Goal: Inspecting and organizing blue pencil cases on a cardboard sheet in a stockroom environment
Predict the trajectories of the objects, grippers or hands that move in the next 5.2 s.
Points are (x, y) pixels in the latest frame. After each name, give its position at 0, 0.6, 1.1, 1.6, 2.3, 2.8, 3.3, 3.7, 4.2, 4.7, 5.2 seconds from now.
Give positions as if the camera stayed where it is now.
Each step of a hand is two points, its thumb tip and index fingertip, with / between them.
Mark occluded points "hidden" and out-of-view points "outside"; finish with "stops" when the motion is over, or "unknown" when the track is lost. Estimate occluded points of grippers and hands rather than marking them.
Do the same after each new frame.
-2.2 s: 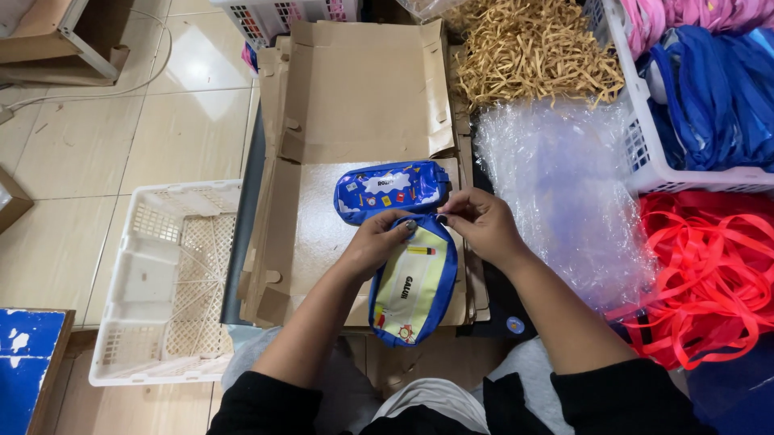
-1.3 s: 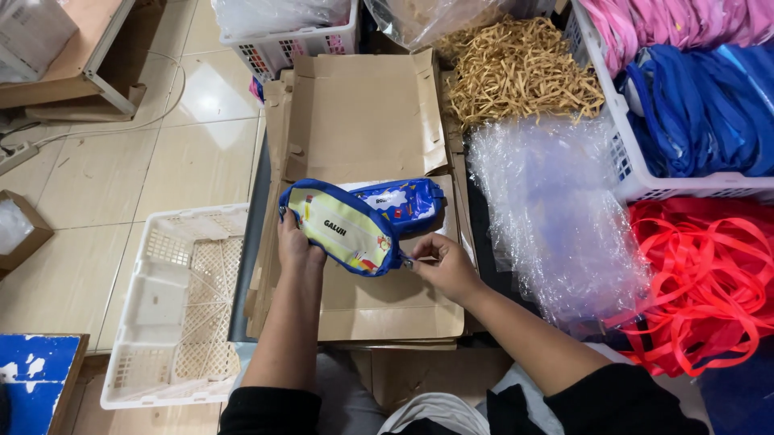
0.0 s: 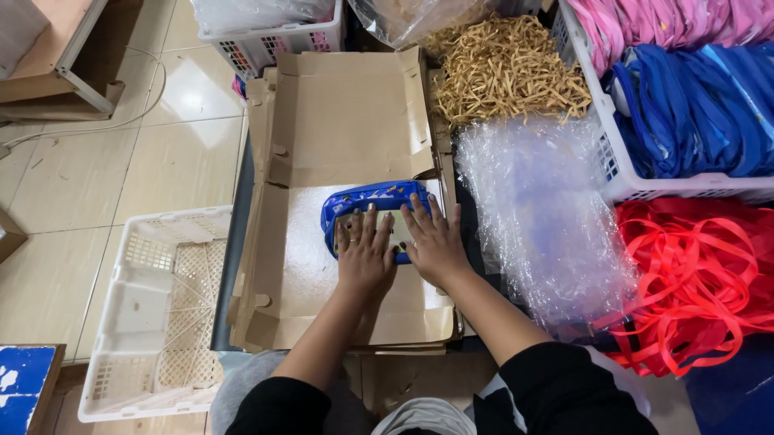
yellow-green pencil case with blue trim, labeled GALUH: (377, 233) (394, 234) (374, 280) stops
light blue patterned pencil case with blue trim: hidden hidden (656, 107) (597, 66) (399, 204) (396, 242) (393, 220) (367, 204) (366, 207) (355, 206) (388, 218)
left hand: (393, 247)/(390, 215) (393, 244)/(388, 216) (394, 242)/(390, 213) (422, 227)/(417, 189) (384, 220)/(393, 203) (351, 203)/(364, 209) (347, 198)/(363, 203) (336, 203)/(350, 206) (323, 198)/(348, 194) (334, 193)/(365, 181) (339, 215)/(348, 220)
right hand: (407, 242)/(401, 207) (405, 241)/(400, 204) (634, 150)/(690, 125) (594, 129)/(614, 125) (373, 261)/(414, 192) (431, 204)/(423, 217) (410, 221)/(416, 193) (390, 238)/(399, 253) (390, 239)/(400, 231) (405, 218)/(393, 229) (449, 190)/(433, 201)

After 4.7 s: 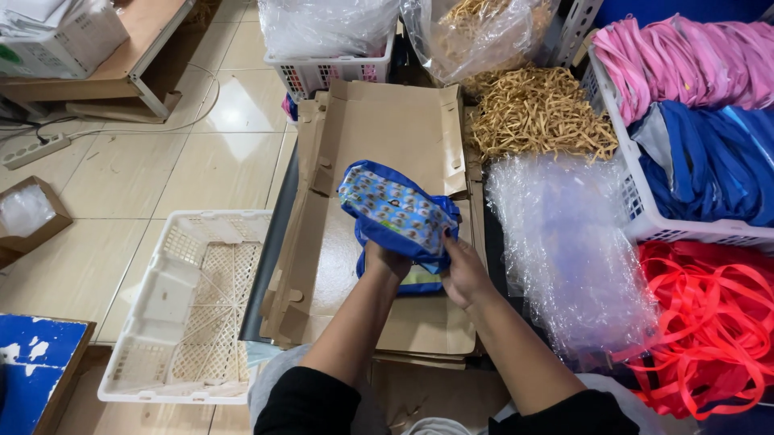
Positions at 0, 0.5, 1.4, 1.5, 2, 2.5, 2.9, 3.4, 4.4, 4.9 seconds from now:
light blue patterned pencil case with blue trim: (399, 214) (430, 226) (439, 221) (444, 221) (426, 217) (406, 210) (442, 219) (450, 209) (463, 204) (482, 226)
left hand: (382, 200)/(409, 193) (391, 217)/(397, 222) (378, 197)/(399, 205) (376, 197)/(396, 206) (397, 217)/(405, 227) (384, 206)/(394, 209) (428, 265)/(416, 220) (429, 230)/(421, 227) (438, 252)/(440, 235) (427, 242)/(426, 241)
right hand: (444, 229)/(432, 238) (486, 208)/(470, 216) (508, 213)/(480, 202) (514, 209)/(487, 197) (415, 288)/(429, 287) (414, 288)/(419, 257) (431, 243)/(460, 205) (438, 245)/(457, 221) (479, 211)/(482, 207) (528, 196)/(532, 200)

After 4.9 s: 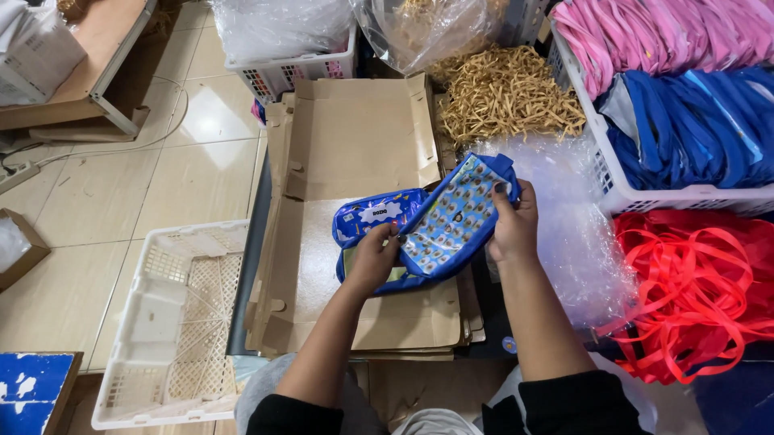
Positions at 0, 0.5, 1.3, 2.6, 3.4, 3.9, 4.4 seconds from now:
light blue patterned pencil case with blue trim: (455, 217) (422, 247) (428, 222) (362, 201) (398, 198) (438, 245) (406, 211)
left hand: (403, 239)/(402, 238) (397, 240)/(399, 224) (394, 227)/(391, 242) (376, 202)/(363, 210) (413, 240)/(390, 218) (412, 283)/(423, 250) (341, 217)/(367, 231)
right hand: (496, 183)/(501, 186) (448, 213)/(454, 203) (449, 203)/(463, 198) (404, 240)/(411, 232) (452, 206)/(448, 205) (489, 195)/(489, 174) (467, 193)/(466, 203)

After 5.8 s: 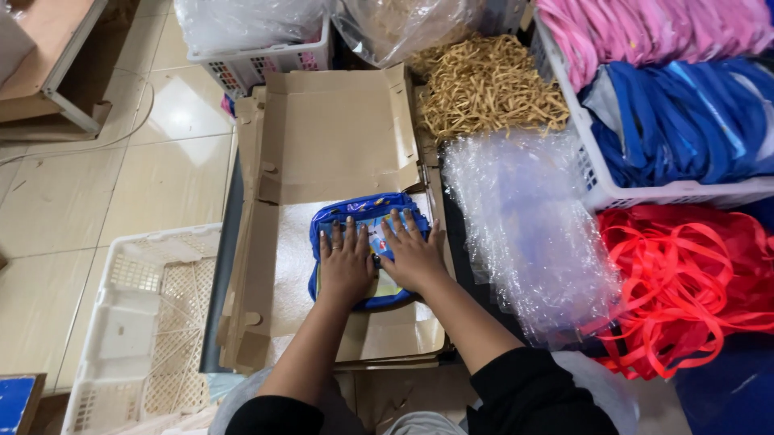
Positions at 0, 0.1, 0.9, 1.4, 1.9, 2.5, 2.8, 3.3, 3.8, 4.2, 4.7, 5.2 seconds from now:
yellow-green pencil case with blue trim, labeled GEA: hidden hidden (615, 113) (598, 66) (318, 242) (371, 258) (368, 255) (333, 233) (351, 226) (322, 234) (349, 212) (396, 244)
left hand: (371, 260)/(364, 227) (370, 257)/(367, 230) (360, 245)/(363, 255) (343, 259)/(331, 259) (290, 224)/(319, 213) (331, 228)/(344, 228) (321, 220)/(337, 238) (276, 217)/(312, 220) (266, 225)/(299, 221) (266, 233)/(297, 223) (281, 214)/(307, 213) (356, 301)/(361, 280)
right hand: (380, 258)/(382, 223) (380, 263)/(381, 225) (626, 160)/(635, 138) (638, 132)/(651, 129) (334, 308)/(344, 303) (388, 228)/(385, 236) (390, 239)/(381, 232) (356, 284)/(357, 233) (376, 229)/(357, 237) (345, 265)/(330, 270) (418, 211)/(397, 216) (443, 191)/(425, 200)

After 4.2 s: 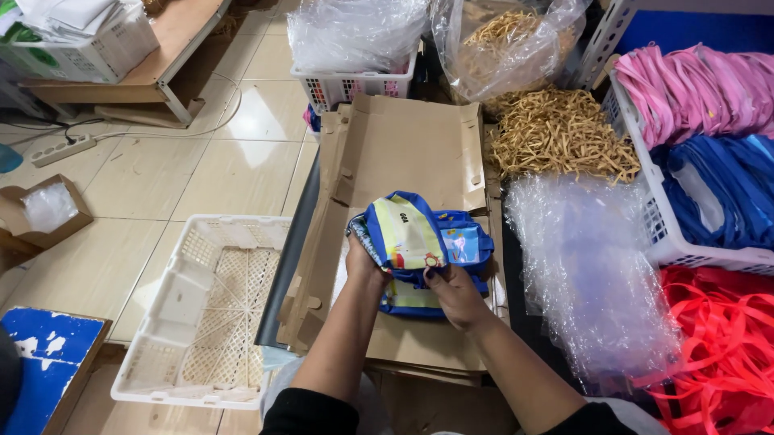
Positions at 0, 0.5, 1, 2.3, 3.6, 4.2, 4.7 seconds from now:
yellow-green pencil case with blue trim, labeled GEA: (402, 234) (429, 219) (471, 254) (422, 271) (426, 278) (409, 250) (397, 238)
left hand: (350, 226)/(373, 223) (371, 210)/(391, 214) (431, 297)/(441, 278) (406, 235)/(418, 226) (427, 246)/(431, 245) (385, 217)/(395, 216) (366, 213)/(372, 211)
right hand: (425, 263)/(411, 265) (492, 229)/(471, 231) (518, 215)/(499, 221) (450, 259)/(463, 217) (462, 249)/(472, 244) (435, 273)/(437, 260) (424, 277)/(431, 271)

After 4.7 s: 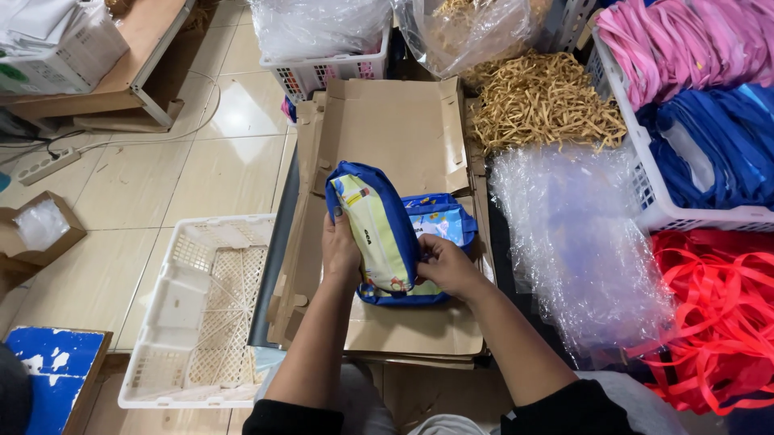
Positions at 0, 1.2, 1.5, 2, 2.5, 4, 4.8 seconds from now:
yellow-green pencil case with blue trim, labeled GEA: (373, 230) (410, 205) (421, 205) (451, 232) (415, 274) (349, 234) (416, 233)
left hand: (338, 207)/(346, 204) (410, 231)/(413, 224) (407, 229)/(408, 223) (424, 246)/(428, 248) (416, 236)/(419, 234) (302, 214)/(318, 207) (379, 221)/(350, 205)
right hand: (403, 268)/(411, 261) (434, 218)/(432, 219) (453, 221)/(454, 233) (460, 206)/(466, 213) (437, 223)/(433, 210) (420, 269)/(415, 267) (451, 234)/(472, 203)

